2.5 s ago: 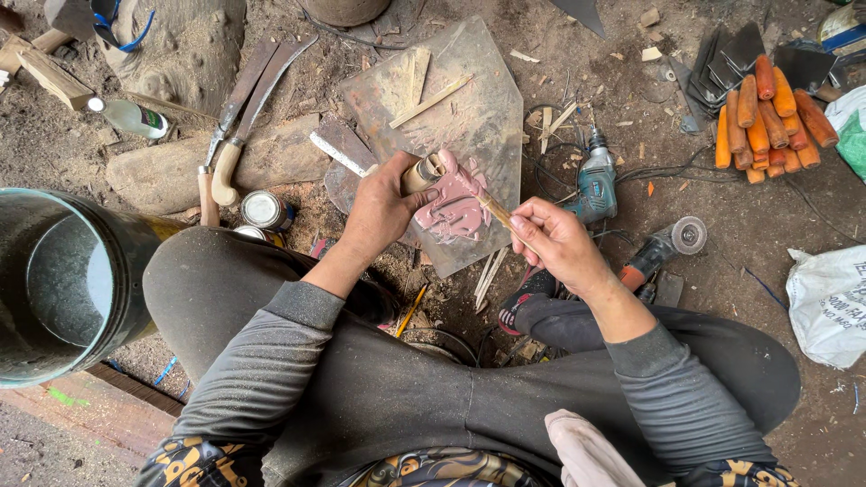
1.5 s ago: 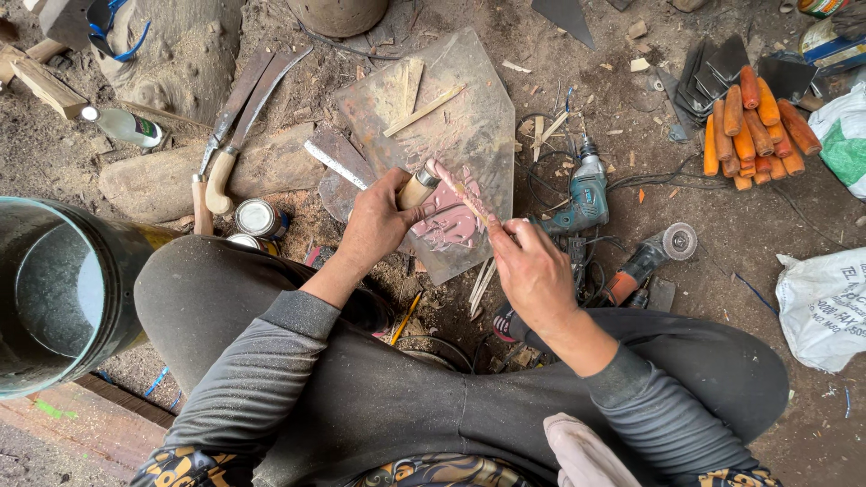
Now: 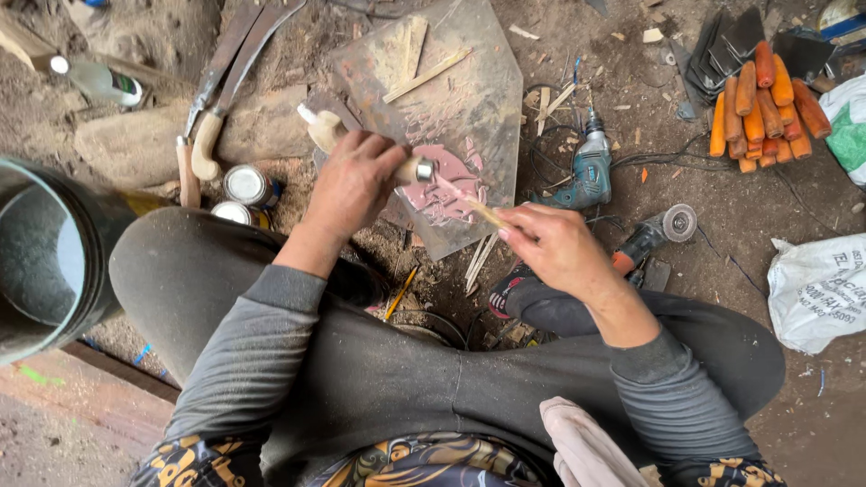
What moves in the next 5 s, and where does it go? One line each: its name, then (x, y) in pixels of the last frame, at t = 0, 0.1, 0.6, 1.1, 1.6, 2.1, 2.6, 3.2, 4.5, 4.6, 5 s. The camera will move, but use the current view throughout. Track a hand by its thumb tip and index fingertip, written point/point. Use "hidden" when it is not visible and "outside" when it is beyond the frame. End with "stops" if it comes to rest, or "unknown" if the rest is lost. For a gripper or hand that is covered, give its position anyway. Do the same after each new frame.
wooden knife handle with metal ferrule: (368, 153) (351, 147) (370, 140) (371, 143) (369, 145) (392, 165) (394, 171) (399, 172) (392, 169) (394, 170) (381, 166)
flat wooden applicator stick: (482, 210) (481, 213) (496, 215) (449, 229) (503, 213) (482, 200) (476, 185) (465, 188) (484, 200) (484, 195) (468, 196)
left hand: (401, 176)/(405, 153) (390, 168)/(386, 139) (406, 161)/(386, 121) (410, 157)/(387, 115) (399, 159)/(382, 122) (425, 183)/(411, 143) (429, 190)/(414, 145) (428, 190)/(410, 149) (426, 193)/(411, 151) (428, 195)/(415, 149) (417, 187)/(401, 142)
right hand: (501, 235)/(495, 215) (514, 234)/(510, 216) (506, 249)/(509, 241) (456, 260)/(456, 247) (506, 235)/(508, 224) (499, 228)/(493, 214) (486, 223)/(489, 204) (485, 239)/(489, 213) (501, 239)/(501, 218) (498, 237)/(499, 214) (485, 240)/(487, 216)

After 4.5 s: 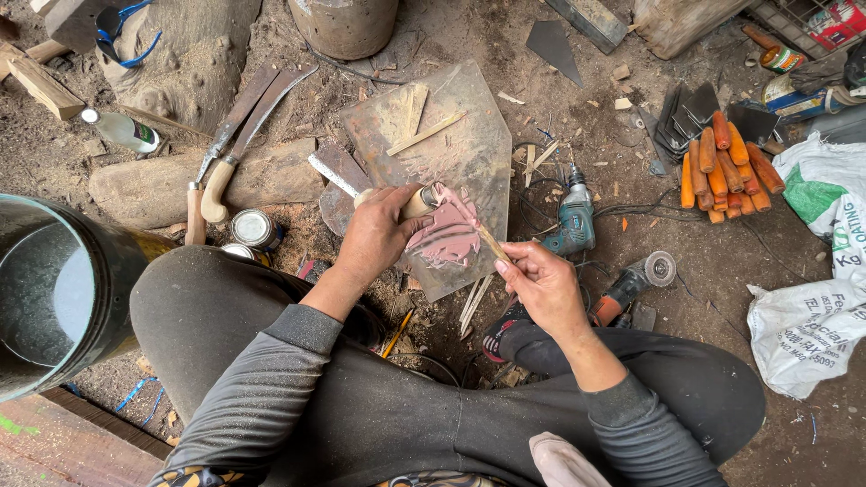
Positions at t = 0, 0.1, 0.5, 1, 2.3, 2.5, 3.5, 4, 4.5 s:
wooden knife handle with metal ferrule: (402, 203) (404, 204) (392, 200) (391, 201) (394, 205) (397, 208) (393, 174) stops
flat wooden applicator stick: (483, 233) (483, 228) (469, 228) (479, 227) (477, 218) (476, 214) (488, 238) (456, 248) (460, 247)
left hand: (432, 224)/(419, 188) (434, 227)/(422, 187) (425, 219)/(411, 179) (426, 218)/(409, 178) (430, 222)/(419, 181) (431, 223)/(419, 184) (417, 186)/(393, 150) stops
right hand: (499, 268)/(499, 249) (497, 266)/(496, 246) (486, 268)/(487, 246) (491, 265)/(492, 248) (495, 249)/(499, 230) (493, 250)/(499, 225) (496, 259)/(499, 250) (467, 272)/(470, 263) (472, 267)/(473, 256)

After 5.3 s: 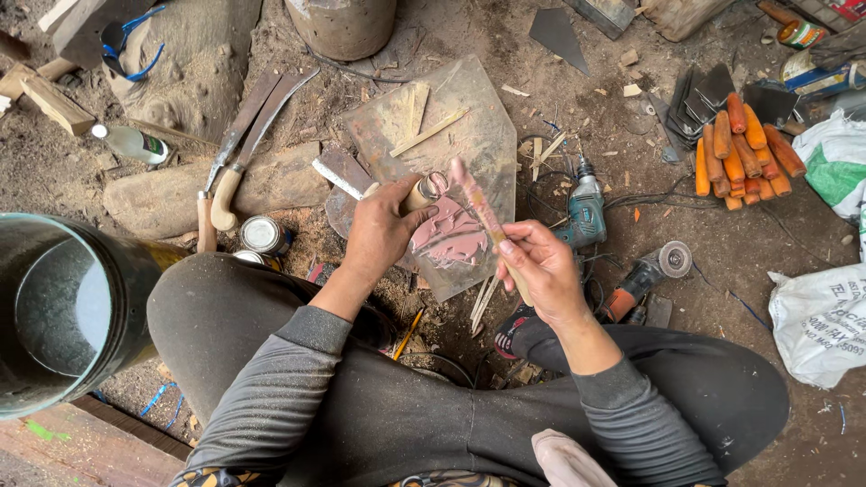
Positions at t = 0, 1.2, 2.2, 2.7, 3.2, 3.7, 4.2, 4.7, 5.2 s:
wooden knife handle with metal ferrule: (410, 198) (403, 195) (401, 199) (400, 200) (362, 171) (319, 154) (317, 158) (334, 163) (373, 162)
flat wooden applicator stick: (491, 225) (492, 227) (478, 222) (481, 227) (489, 233) (446, 270) (477, 240) (503, 250) (467, 277)
left hand: (436, 215)/(420, 175) (433, 216)/(420, 179) (431, 219)/(415, 178) (429, 217)/(412, 177) (387, 179)/(360, 143) (350, 155)/(314, 122) (350, 158)/(313, 122) (364, 161)/(330, 127) (401, 162)/(366, 124)
right hand: (507, 248)/(500, 235) (518, 252)/(515, 230) (499, 254)/(496, 233) (491, 255)/(491, 237) (506, 246)/(505, 232) (460, 285)/(464, 281) (491, 259)/(496, 258) (519, 273)/(518, 259) (484, 300)/(481, 288)

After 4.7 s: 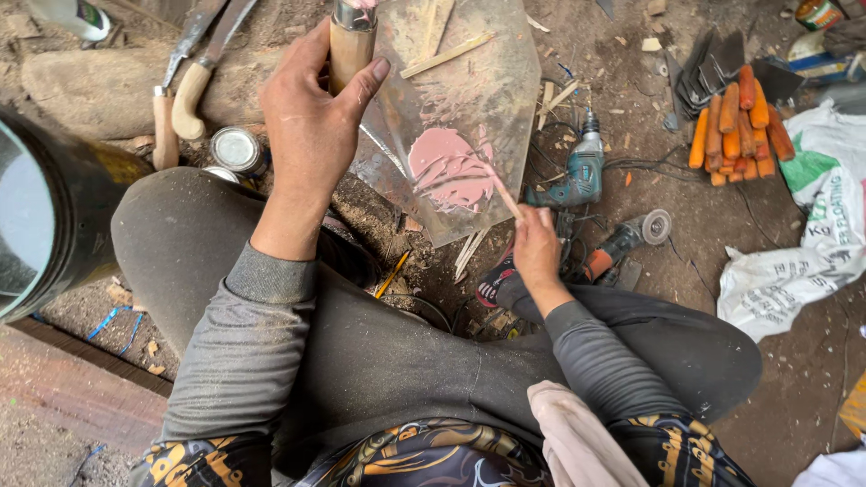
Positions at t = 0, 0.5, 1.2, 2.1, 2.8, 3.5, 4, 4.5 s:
wooden knife handle with metal ferrule: (349, 61) (401, 65) (389, 81) (429, 135) (423, 131) (414, 134) (409, 104) hidden
flat wooden applicator stick: (505, 195) (462, 220) (500, 188) (498, 160) (511, 167) (511, 173) (490, 186) (512, 197)
left hand: (387, 64)/(348, 10) (435, 71)/(399, 12) (415, 96)/(390, 45) (459, 156)/(446, 105) (454, 154)/(443, 106) (448, 160)/(441, 112) (436, 118)/(412, 81) unknown
right hand: (519, 220)/(519, 206) (477, 245)/(476, 232) (506, 216)/(509, 198) (517, 196)/(515, 172) (533, 201)/(535, 179) (529, 199)/(529, 180) (507, 203)/(502, 190) (522, 174)/(519, 174)

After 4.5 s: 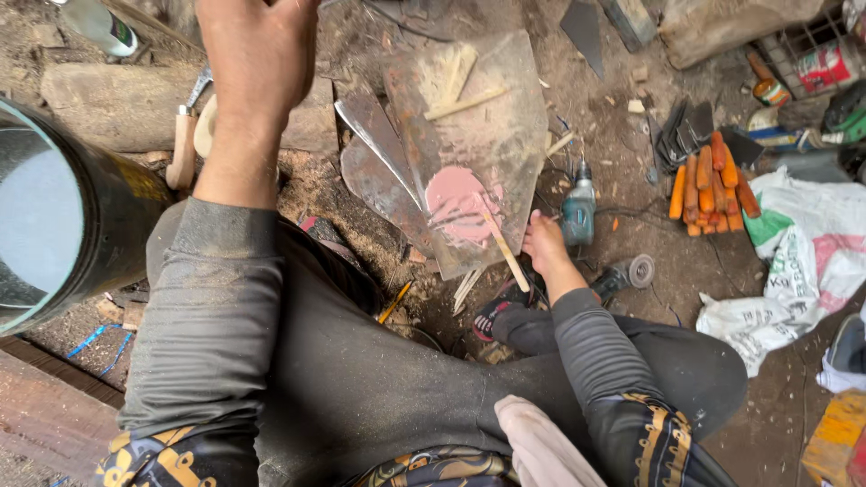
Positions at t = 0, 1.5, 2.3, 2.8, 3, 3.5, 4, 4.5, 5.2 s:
wooden knife handle with metal ferrule: hidden (224, 44) (474, 169) (527, 240) (535, 251) (534, 263) (538, 267) (536, 258) (539, 270)
wide steel blade with pointed tang: (375, 139) (313, 74) (766, 164) (799, 327) (828, 351) outside outside (860, 366) outside
clear mixing sheet with pink putty: (468, 149) (445, 138) (456, 135) stops
right hand: (533, 214)/(529, 213) (526, 184)/(525, 171) (744, 211)/(707, 227) outside outside outside outside outside outside/(857, 346)

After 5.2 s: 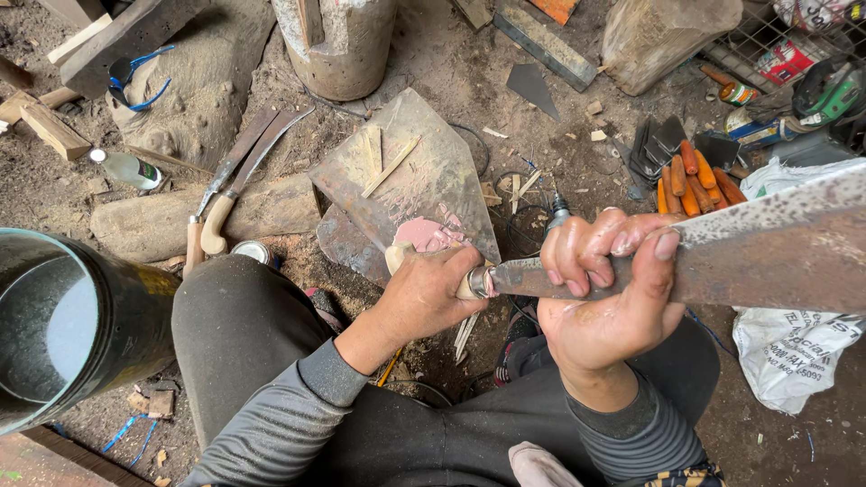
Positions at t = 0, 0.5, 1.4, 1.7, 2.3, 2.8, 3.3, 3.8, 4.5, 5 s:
wooden knife handle with metal ferrule: (444, 275) (445, 278) (355, 210) (340, 177) (348, 164) (336, 194) (337, 199) stops
wide steel blade with pointed tang: (717, 254) (733, 246) (593, 123) (450, 145) (405, 148) (430, 144) (422, 142) (407, 145) (398, 146) (399, 144)
left hand: (487, 304)/(474, 270) (485, 306)/(472, 276) (396, 214)/(380, 197) (379, 182)/(357, 156) (370, 168)/(360, 171) (365, 185)/(360, 176) (368, 195)/(363, 186) (364, 197)/(361, 184) stops
right hand: (684, 243)/(629, 258) (708, 228)/(646, 244) (586, 114)/(563, 124) (449, 128)/(448, 130) (408, 134)/(408, 142) (438, 132)/(431, 136) (429, 126)/(422, 130) (415, 132)/(417, 129) (413, 135)/(415, 130) (419, 135)/(422, 129)

